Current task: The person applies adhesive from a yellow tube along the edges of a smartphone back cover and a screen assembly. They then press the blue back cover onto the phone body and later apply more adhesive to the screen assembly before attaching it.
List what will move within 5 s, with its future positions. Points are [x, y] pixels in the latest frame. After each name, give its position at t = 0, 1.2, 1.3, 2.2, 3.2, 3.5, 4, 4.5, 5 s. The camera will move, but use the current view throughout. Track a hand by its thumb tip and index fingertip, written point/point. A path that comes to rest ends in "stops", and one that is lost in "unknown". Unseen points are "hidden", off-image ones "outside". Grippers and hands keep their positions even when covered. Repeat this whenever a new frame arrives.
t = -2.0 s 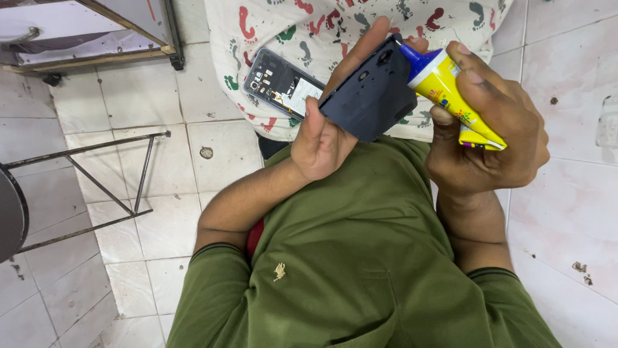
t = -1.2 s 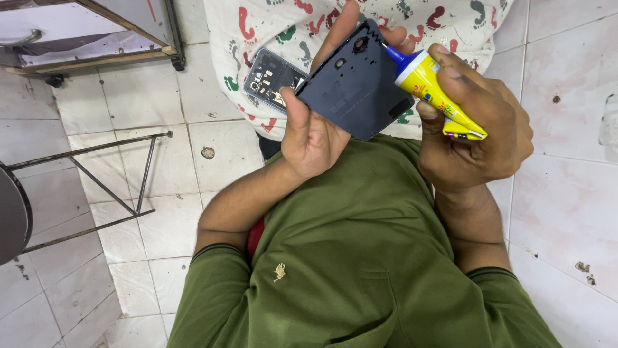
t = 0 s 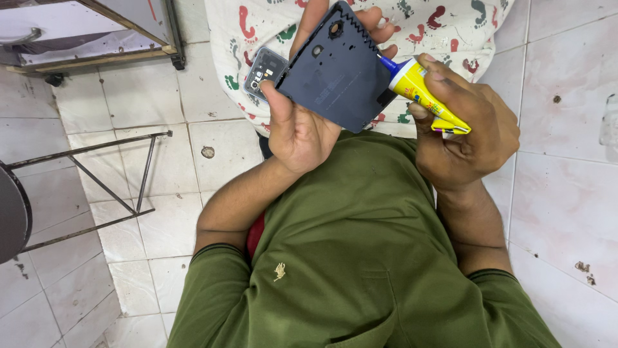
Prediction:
blue phone back cover with dark inner side: [338, 70] [322, 66] [322, 65] [306, 58] [301, 54] [299, 52] stops
yellow glue tube with blue nozzle: [425, 93] [420, 95] [421, 95] [417, 93] [399, 107] [392, 111] [380, 124] [368, 130] [368, 129]
left hand: [257, 90]/[318, 9] [240, 89]/[296, 14] [239, 87]/[294, 12] [218, 83]/[273, 13] [212, 74]/[256, 3] [209, 72]/[256, 8] [211, 68]/outside [209, 69]/outside [215, 69]/[254, 10]
right hand: [411, 90]/[436, 76] [413, 93]/[430, 81] [413, 93]/[430, 80] [416, 94]/[427, 81] [404, 109]/[406, 96] [403, 121]/[401, 102] [382, 124]/[385, 112] [370, 133]/[374, 120] [367, 132]/[374, 118]

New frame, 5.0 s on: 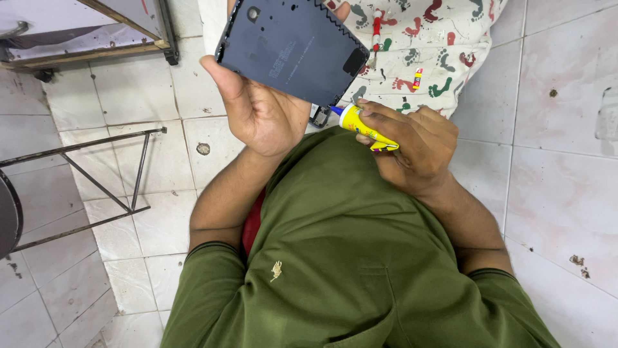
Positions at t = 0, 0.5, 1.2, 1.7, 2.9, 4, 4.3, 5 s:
blue phone back cover with dark inner side: [291, 46] [292, 45] [295, 46] [301, 50] [304, 58] [310, 66] [309, 68] [316, 71]
yellow glue tube with blue nozzle: [365, 127] [364, 124] [356, 122] [355, 120] [346, 125] [338, 123] [338, 119] [337, 117]
left hand: [209, 67]/[249, 5] [210, 68]/[252, 8] [213, 70]/[251, 4] [217, 70]/[280, 11] [217, 76]/outside [227, 76]/outside [231, 81]/outside [242, 80]/[307, 1]
right hand: [364, 130]/[371, 116] [363, 128]/[367, 111] [352, 126]/[359, 109] [348, 123]/[359, 106] [349, 124]/[350, 112] [343, 123]/[338, 109] [337, 119]/[337, 106] [334, 119]/[335, 103]

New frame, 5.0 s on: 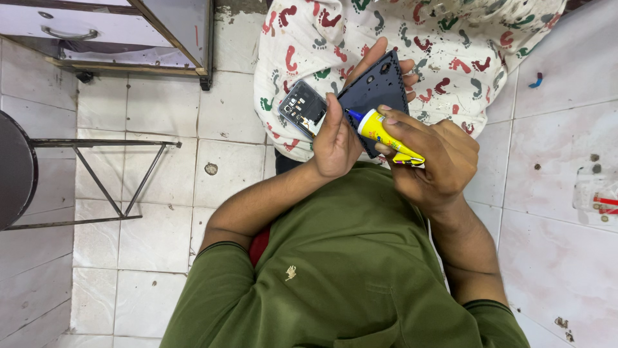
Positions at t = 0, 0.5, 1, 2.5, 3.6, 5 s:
yellow glue tube with blue nozzle: [386, 134] [386, 131] [387, 126] [390, 132] [387, 147] [386, 143]
left hand: [321, 93]/[376, 52] [328, 95]/[383, 56] [323, 97]/[378, 57] [328, 101]/[383, 59] [307, 78]/[367, 42] [308, 80]/[366, 44]
right hand: [380, 138]/[392, 121] [388, 134]/[392, 116] [378, 126]/[390, 111] [383, 132]/[398, 120] [379, 148]/[390, 133] [380, 144]/[392, 132]

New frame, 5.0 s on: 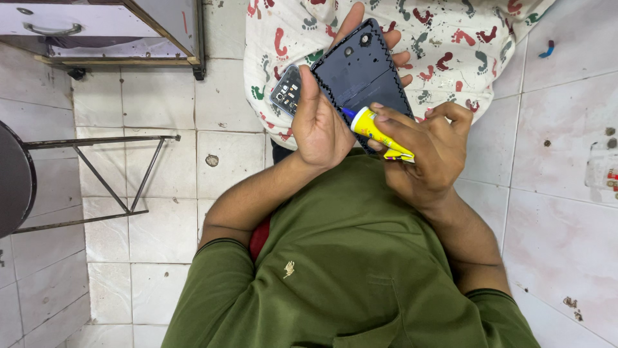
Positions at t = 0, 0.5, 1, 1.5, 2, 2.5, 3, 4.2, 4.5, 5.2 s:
blue phone back cover with dark inner side: [363, 81] [362, 84] [352, 77] [349, 76] [349, 76] [348, 75] [338, 72] [432, 99] [438, 97] [432, 87]
yellow glue tube with blue nozzle: [379, 131] [434, 99] [396, 165] [415, 138] [406, 142] [460, 109] [424, 95] hidden hidden hidden
smartphone body: [288, 92] [288, 92] [288, 92] [288, 92] [288, 92] [288, 92] [288, 92] [288, 92] [341, 112] [344, 107]
left hand: [292, 68]/[353, 24] [293, 69]/[352, 29] [282, 59]/[340, 9] [278, 58]/[334, 6] [281, 59]/[334, 12] [276, 56]/[330, 11] [269, 37]/outside [307, 67]/[319, 53] [325, 102]/[284, 67] [333, 115]/[339, 70]
right hand: [373, 133]/[384, 120] [422, 94]/[441, 84] [395, 164]/[400, 153] [411, 136]/[423, 128] [412, 148]/[412, 131] [450, 107]/[469, 94] [424, 114]/[421, 80] [478, 124]/[420, 119] [478, 126]/[429, 119] [464, 122]/[411, 106]

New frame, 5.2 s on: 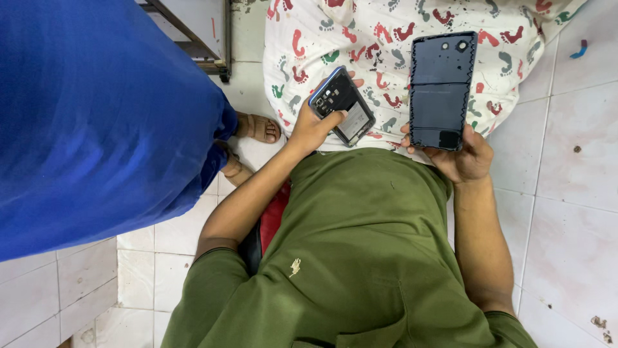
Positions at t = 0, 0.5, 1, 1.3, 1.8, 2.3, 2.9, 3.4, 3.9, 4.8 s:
blue phone back cover with dark inner side: [441, 91] [381, 102] [347, 114] [344, 114] [344, 117] [335, 118] [330, 114] [331, 114] [333, 127] [338, 166]
smartphone body: [343, 106] [331, 98] [328, 111] [328, 113] [328, 117] [321, 118] [319, 111] [324, 112] [328, 124] [329, 155]
left hand: [341, 117]/[349, 73] [282, 81]/[344, 61] [274, 96]/[346, 71] [272, 98]/[345, 76] [310, 107]/[351, 76] [314, 100]/[344, 82] [292, 94]/[327, 76] [290, 93]/[329, 76] [297, 110]/[343, 97] [343, 170]/[377, 152]
right hand: [473, 126]/[420, 109] [384, 155]/[400, 120] [363, 160]/[368, 129] [359, 162]/[365, 130] [361, 162]/[365, 133] [356, 164]/[388, 128] [386, 159]/[428, 110] [397, 154]/[395, 138] [403, 158]/[399, 148] [366, 161]/[371, 134]

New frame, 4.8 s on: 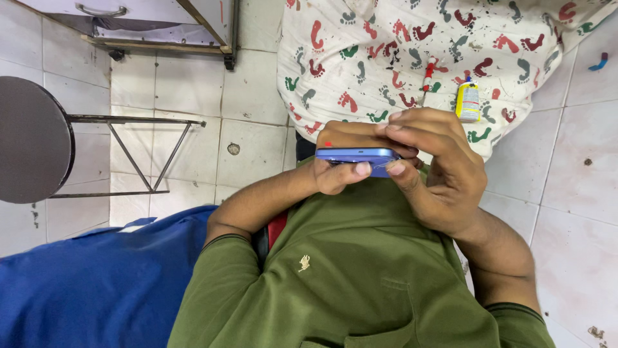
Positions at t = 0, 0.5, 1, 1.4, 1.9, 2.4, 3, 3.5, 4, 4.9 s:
blue phone back cover with dark inner side: [359, 164] [359, 158] [357, 142] [361, 145] [365, 142] [366, 146] [363, 142] [357, 130] [357, 129] [345, 104]
smartphone body: [357, 155] [358, 152] [357, 140] [361, 142] [365, 140] [366, 144] [363, 140] [357, 128] [357, 127] [346, 103]
left hand: [365, 169]/[399, 152] [370, 159]/[392, 141] [356, 137]/[376, 119] [360, 134]/[384, 123] [362, 121]/[392, 111] [364, 120]/[391, 108] [362, 115]/[390, 106] [360, 116]/[382, 100] [342, 118]/[374, 94] [310, 81]/[338, 57]
right hand: [389, 161]/[398, 133] [389, 148]/[406, 151] [386, 149]/[402, 139] [394, 160]/[407, 152] [393, 162]/[410, 153] [398, 154]/[412, 150] [386, 149]/[393, 162] [371, 155]/[381, 157] [391, 145]/[402, 130] [398, 165]/[408, 129]

